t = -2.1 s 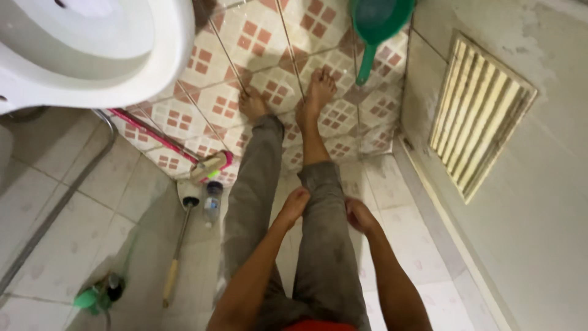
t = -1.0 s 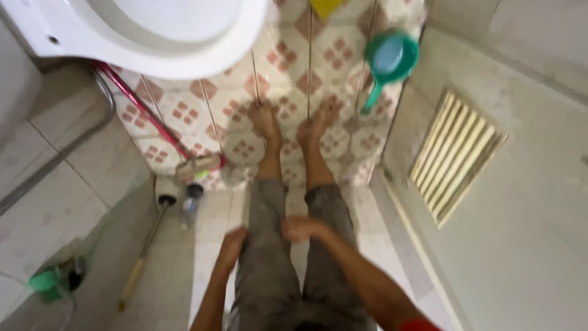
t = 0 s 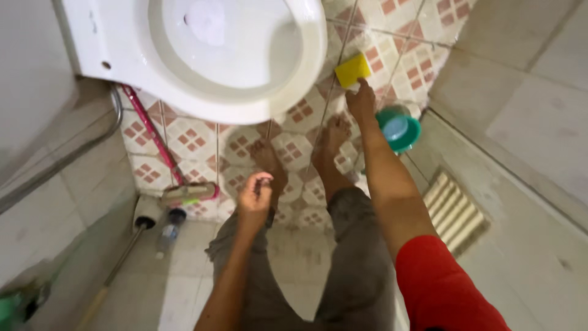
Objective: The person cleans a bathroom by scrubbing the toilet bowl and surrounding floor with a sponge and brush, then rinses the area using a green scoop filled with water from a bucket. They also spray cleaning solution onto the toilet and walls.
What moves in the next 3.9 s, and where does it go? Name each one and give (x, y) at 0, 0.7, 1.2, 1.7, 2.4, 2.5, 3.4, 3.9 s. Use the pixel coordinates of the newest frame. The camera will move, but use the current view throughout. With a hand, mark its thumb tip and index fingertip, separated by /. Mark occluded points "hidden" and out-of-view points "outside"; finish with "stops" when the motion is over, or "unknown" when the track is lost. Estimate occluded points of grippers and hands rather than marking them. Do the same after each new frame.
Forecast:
yellow and dark green sponge: (353, 71) (397, 70) (460, 89) (369, 177) (309, 209) (272, 213) (278, 189) (244, 162)
pink spray bottle with green trigger head: hidden hidden hidden hidden hidden outside (171, 316) (169, 216)
left hand: (268, 186)/(269, 181) (300, 199)/(298, 194) outside unknown
right hand: (349, 92)/(361, 77) (395, 67)/(393, 61) (512, 51)/(461, 49) (373, 158)/(355, 148) (289, 204)/(286, 178) (260, 207)/(257, 189) (253, 187)/(264, 173) (220, 166)/(231, 150)

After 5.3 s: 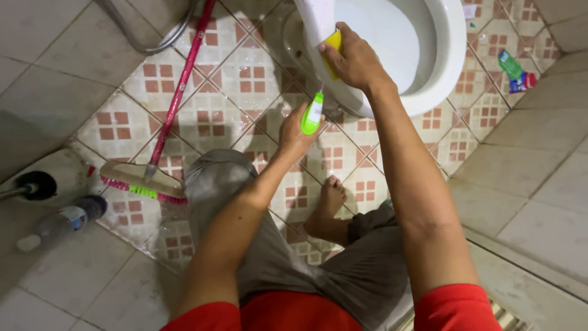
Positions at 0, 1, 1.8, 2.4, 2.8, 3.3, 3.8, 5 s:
yellow and dark green sponge: (332, 48) (402, 88) (404, 117) (426, 109) (427, 110) (424, 108) (427, 108) (433, 107)
pink spray bottle with green trigger head: (311, 116) (353, 150) (345, 147) (359, 155) (363, 163) (339, 159) (330, 144) (239, 87)
left hand: (324, 120)/(310, 106) (361, 152)/(357, 142) (349, 153)/(352, 137) (370, 161)/(368, 146) (376, 167)/(372, 155) (348, 166)/(343, 154) (341, 148)/(333, 139) (259, 68)/(255, 62)
right hand: (323, 49)/(341, 27) (394, 92)/(406, 91) (416, 112)/(414, 120) (436, 101)/(436, 110) (438, 101)/(436, 108) (435, 100)/(436, 108) (436, 98)/(440, 107) (442, 98)/(443, 104)

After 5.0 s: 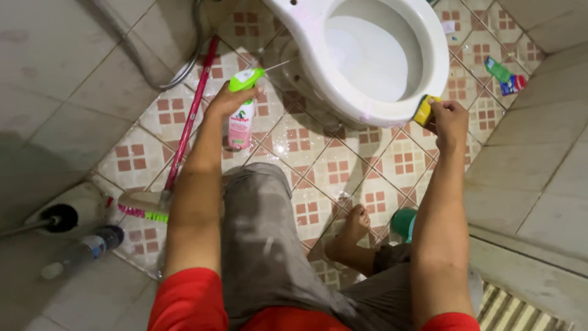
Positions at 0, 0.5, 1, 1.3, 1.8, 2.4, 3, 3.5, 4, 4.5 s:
pink spray bottle with green trigger head: (242, 110) (229, 115) (231, 111) (237, 117) (257, 127) (275, 148) (264, 139) (251, 132) (244, 120) (232, 90)
left hand: (259, 91)/(255, 88) (250, 95)/(250, 88) (248, 93)/(244, 89) (254, 102)/(249, 100) (272, 116)/(271, 111) (288, 147)/(287, 140) (278, 132)/(274, 132) (262, 122)/(259, 118) (253, 104)/(253, 102) (238, 71)/(235, 73)

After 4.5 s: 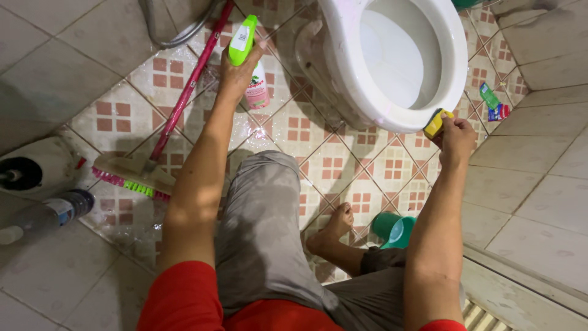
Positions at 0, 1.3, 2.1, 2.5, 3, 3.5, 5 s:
pink spray bottle with green trigger head: (250, 66) (234, 67) (239, 58) (238, 52) (221, 57) (237, 63) (252, 87)
left hand: (261, 46)/(256, 47) (245, 46)/(229, 38) (252, 37)/(239, 30) (250, 30)/(234, 19) (231, 34)/(215, 25) (249, 44)/(232, 33) (261, 75)/(249, 54)

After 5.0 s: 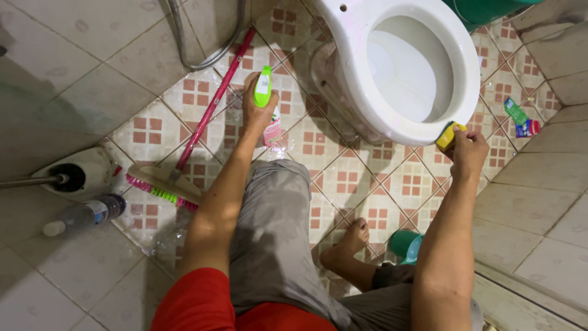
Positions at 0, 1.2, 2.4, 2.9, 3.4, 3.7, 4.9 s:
pink spray bottle with green trigger head: (266, 104) (294, 95) (303, 83) (284, 89) (279, 102) (290, 96) (300, 67)
left hand: (275, 93)/(265, 75) (305, 87)/(292, 72) (317, 81)/(305, 68) (298, 88)/(283, 80) (293, 89)/(278, 85) (303, 93)/(290, 85) (316, 61)/(302, 54)

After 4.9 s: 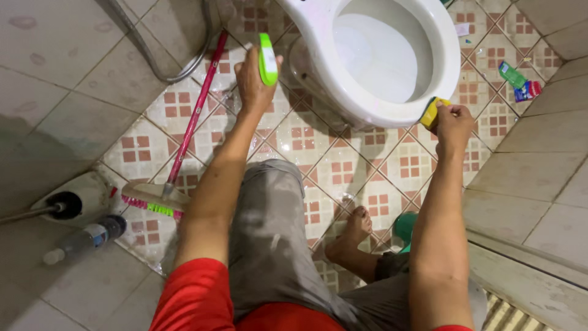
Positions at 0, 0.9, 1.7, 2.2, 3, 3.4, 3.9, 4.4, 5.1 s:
yellow and dark green sponge: (433, 112) (429, 114) (468, 117) (492, 150) (479, 153) (469, 150) (457, 128) (443, 95) hidden
pink spray bottle with green trigger head: (266, 66) (286, 75) (354, 130) (371, 143) (363, 161) (353, 173) (315, 145) (342, 171) outside
left hand: (282, 57)/(266, 52) (302, 66)/(289, 62) (377, 130)/(366, 123) (392, 146)/(386, 130) (377, 164)/(368, 153) (361, 175)/(352, 167) (327, 145)/(313, 133) (356, 175)/(350, 155) outside
right hand: (441, 102)/(444, 108) (437, 104)/(441, 110) (477, 109)/(485, 113) (502, 142)/(510, 147) (491, 146)/(499, 150) (479, 143)/(489, 146) (463, 122)/(475, 122) (446, 94)/(457, 95) outside/(586, 121)

